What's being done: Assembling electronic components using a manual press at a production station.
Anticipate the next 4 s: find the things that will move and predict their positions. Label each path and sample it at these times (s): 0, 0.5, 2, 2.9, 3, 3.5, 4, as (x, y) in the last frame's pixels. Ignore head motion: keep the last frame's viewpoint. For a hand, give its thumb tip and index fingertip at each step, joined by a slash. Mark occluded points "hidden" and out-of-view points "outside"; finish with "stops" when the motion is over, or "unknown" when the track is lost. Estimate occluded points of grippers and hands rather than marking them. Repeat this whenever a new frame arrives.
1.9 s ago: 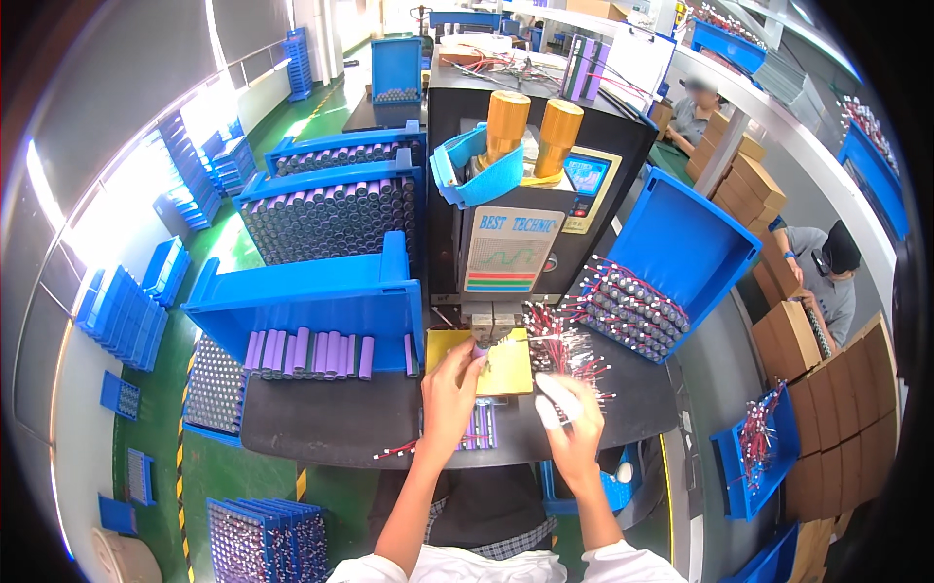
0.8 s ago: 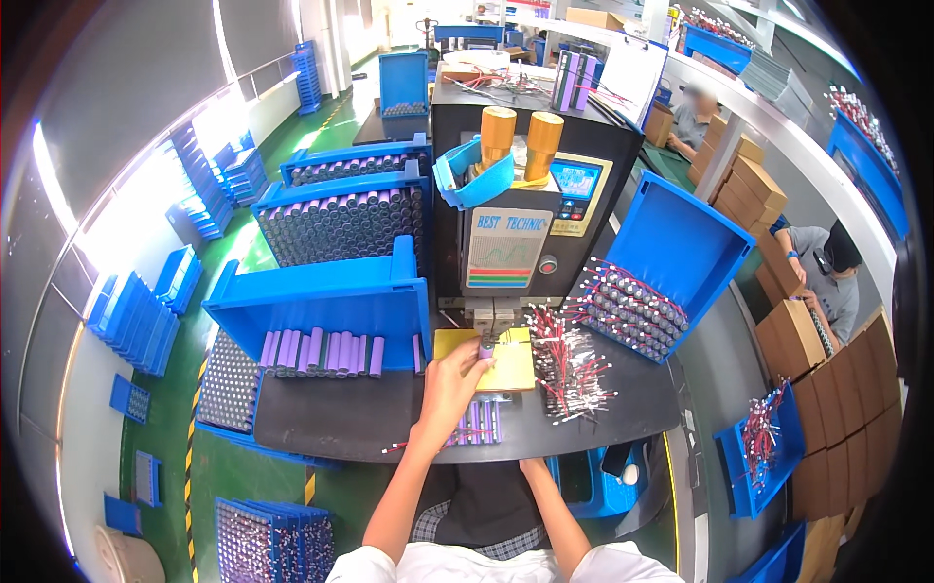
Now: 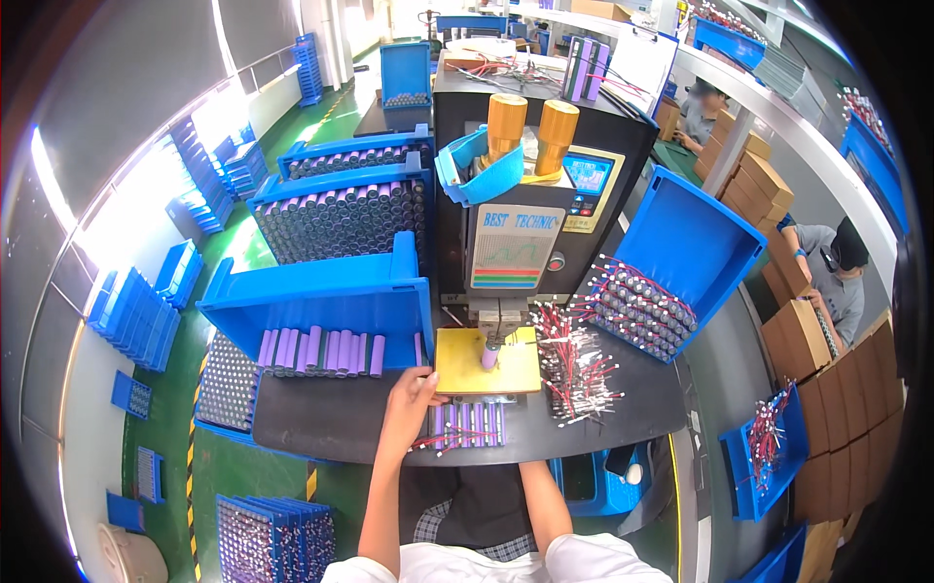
left hand: (432, 377)/(431, 375) (444, 375)/(451, 365) (445, 368)/(450, 360) (444, 368)/(452, 359) (444, 367)/(454, 358) (442, 365)/(451, 362) (499, 362)/(486, 342)
right hand: (506, 369)/(501, 365) (536, 498)/(532, 490) (512, 376)/(506, 370) (521, 398)/(515, 388) (517, 399)/(511, 388) (508, 383)/(502, 370) (516, 402)/(508, 390)

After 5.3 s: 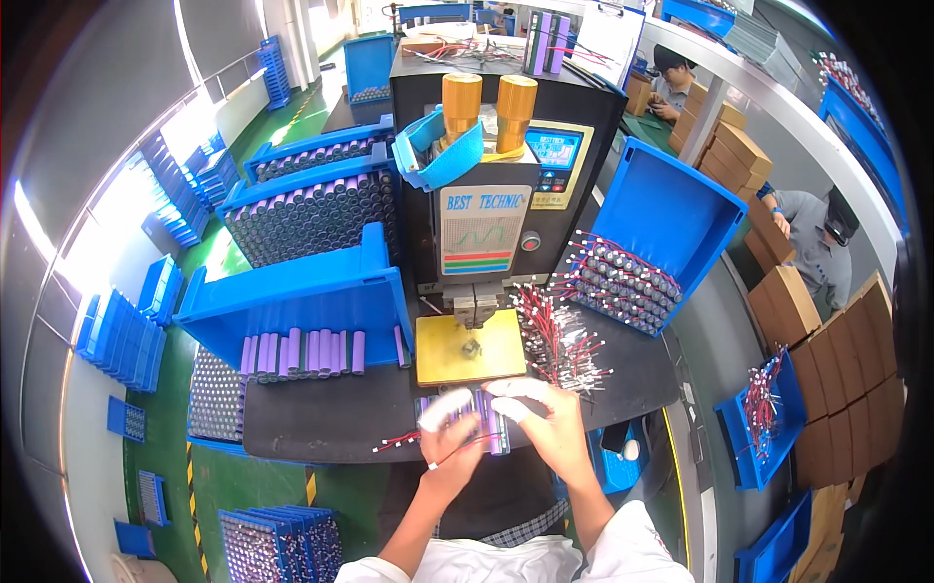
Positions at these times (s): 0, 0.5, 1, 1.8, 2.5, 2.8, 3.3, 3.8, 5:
purple battery cell with lead: (486, 412) (491, 409) (477, 347) (470, 343) (486, 381) (500, 412) (455, 417) (454, 416) hidden
purple battery cell: (400, 345) (400, 345) (400, 345) (400, 345) (400, 345) (400, 345) (401, 349) (446, 358) (472, 348)
row of wired purple cells: (460, 424) (460, 424) (460, 424) (460, 424) (460, 424) (460, 424) (419, 421) (403, 422) (403, 422)
left hand: (487, 420)/(479, 416) (494, 422)/(493, 386) (485, 356)/(477, 341) (476, 350)/(465, 337) (482, 374)/(479, 358) (409, 377)/(411, 364) (401, 373)/(397, 340) (446, 364)/(443, 347) (480, 356)/(467, 338)
right hand: (499, 405)/(490, 391) (501, 404)/(496, 384) (487, 384)/(492, 346) (484, 380)/(489, 336) (501, 409)/(492, 357) (519, 441)/(508, 397) (459, 445)/(453, 401) (571, 371)/(577, 362) (592, 349)/(598, 340)

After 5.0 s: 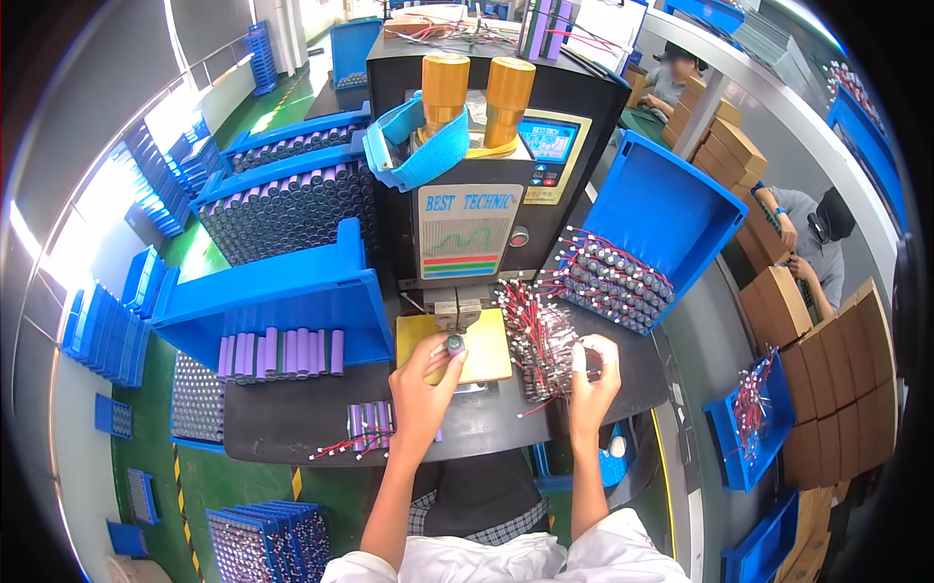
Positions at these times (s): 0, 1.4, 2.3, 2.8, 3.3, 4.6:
purple battery cell: (454, 348) (458, 346) (455, 343) (453, 348) (467, 365) (479, 411)
red and black connector lead: (572, 354) (570, 321) (475, 334) (471, 336) (484, 351) (439, 430)
left hand: (462, 356)/(449, 337) (462, 357)/(449, 338) (456, 351)/(447, 335) (453, 350)/(445, 336) (467, 370)/(463, 354) (470, 407)/(469, 379)
right hand: (579, 349)/(585, 340) (582, 329)/(576, 315) (490, 350)/(481, 332) (486, 348)/(481, 333) (495, 363)/(498, 348) (483, 395)/(478, 381)

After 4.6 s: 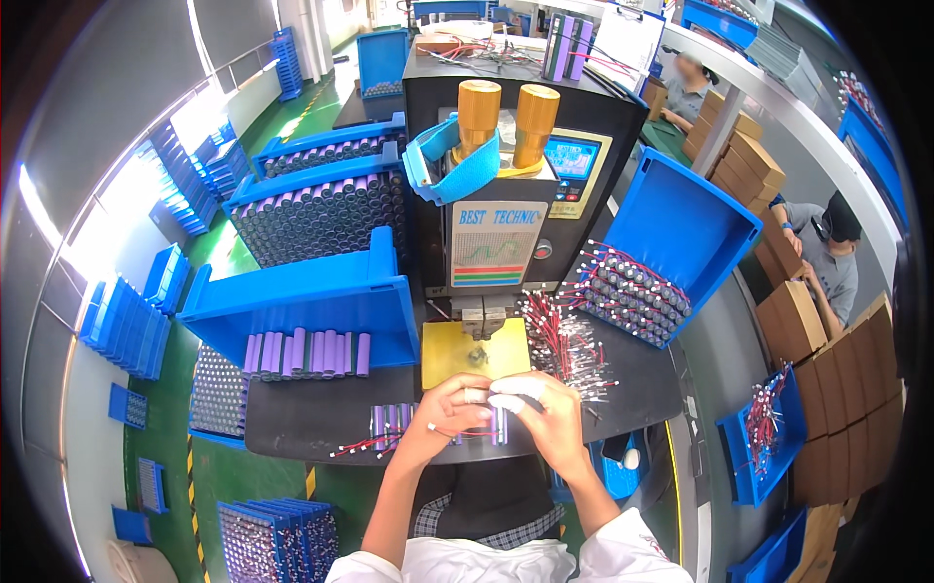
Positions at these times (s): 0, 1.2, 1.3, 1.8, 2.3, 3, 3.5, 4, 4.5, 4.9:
purple battery cell: (498, 415) (478, 353) (478, 353) (472, 357) (471, 430) (467, 421) (467, 421) (467, 421) hidden hidden
purple battery cell: (363, 354) (363, 354) (363, 354) (363, 354) (363, 354) (368, 356) (457, 361) (466, 356) (481, 352) (481, 351)
red and black connector lead: (458, 433) hidden hidden (475, 404) (444, 466) hidden hidden hidden hidden hidden
red and black connector lead: hidden hidden hidden hidden hidden hidden (599, 375) (607, 353) (507, 350) (504, 345)
left hand: (489, 412)/(489, 385) (480, 356)/(467, 345) (479, 357)/(466, 346) (481, 361)/(470, 343) (472, 461)/(459, 407) (370, 364)/(365, 350) (456, 362)/(452, 347) (464, 365)/(458, 347) (484, 361)/(472, 346) (483, 359)/(471, 344)
right hand: (502, 400)/(498, 387) (489, 383)/(491, 343) (489, 384)/(491, 345) (498, 398)/(488, 348) (478, 456)/(472, 406) (567, 390)/(567, 373) (599, 373)/(605, 371) (628, 354)/(624, 349) (516, 360)/(509, 346) (507, 353)/(500, 338)

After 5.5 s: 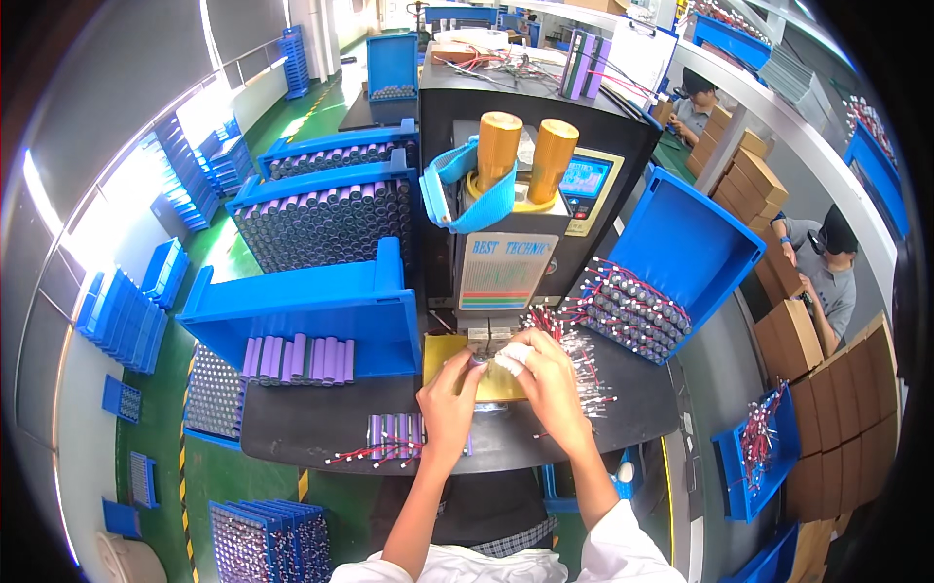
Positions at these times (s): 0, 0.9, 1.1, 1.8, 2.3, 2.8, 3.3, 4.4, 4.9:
purple battery cell: (479, 364) (500, 406) (496, 406) (498, 403) (483, 367) (479, 366) (493, 410) (477, 433) (477, 433)
red and black connector lead: (498, 359) (473, 381) (464, 387) (460, 420) (472, 434) hidden hidden hidden hidden
left hand: (478, 369)/(466, 356) (510, 418)/(501, 405) (504, 413)/(497, 407) (496, 398)/(496, 380) (485, 375)/(477, 363) (483, 366)/(472, 354) (490, 431)/(485, 386) (374, 367)/(360, 345) (376, 360)/(379, 354)
right hand: (506, 362)/(504, 351) (507, 384)/(502, 376) (501, 384)/(496, 375) (500, 399)/(505, 370) (495, 397)/(496, 363) (498, 391)/(497, 361) (503, 433)/(493, 383) (596, 397)/(600, 383) (615, 384)/(619, 376)

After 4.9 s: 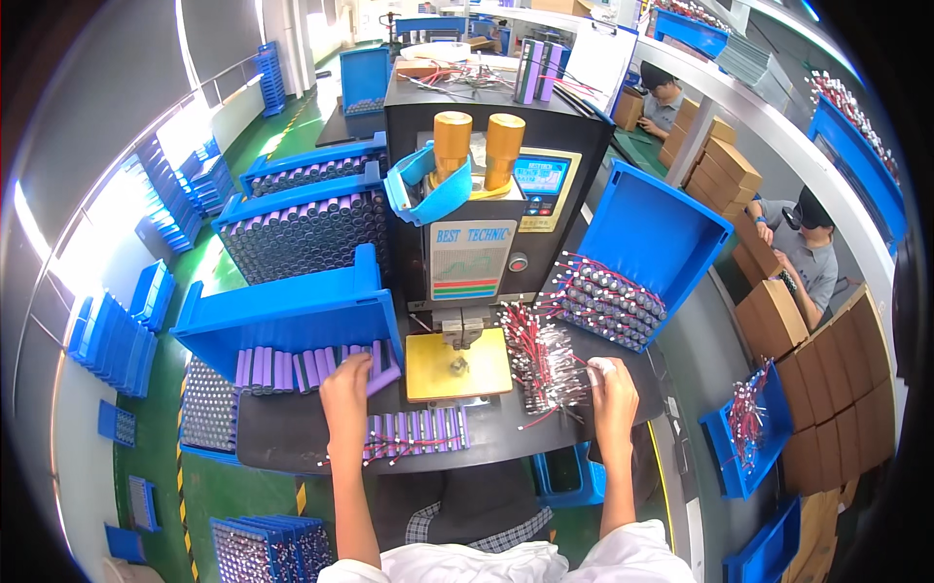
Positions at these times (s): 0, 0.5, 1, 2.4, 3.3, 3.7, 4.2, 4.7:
purple battery cell: (382, 380) (383, 391) (390, 395) (464, 359) (466, 366) (477, 413) (484, 418) (465, 366)
red and black connector lead: (584, 363) (601, 347) (599, 346) (502, 351) (501, 350) (444, 404) (447, 443) (463, 429)
left hand: (362, 365)/(364, 359) (395, 397)/(386, 375) (387, 406)/(382, 390) (468, 366)/(452, 350) (473, 377)/(457, 358) (491, 424)/(479, 415) (482, 419)/(481, 392) (469, 375)/(459, 359)
right hand: (594, 373)/(598, 365) (609, 365)/(612, 357) (600, 369)/(604, 359) (485, 359)/(490, 343) (502, 349)/(492, 343) (480, 387)/(467, 381) (481, 401)/(479, 376) (469, 404)/(477, 358)

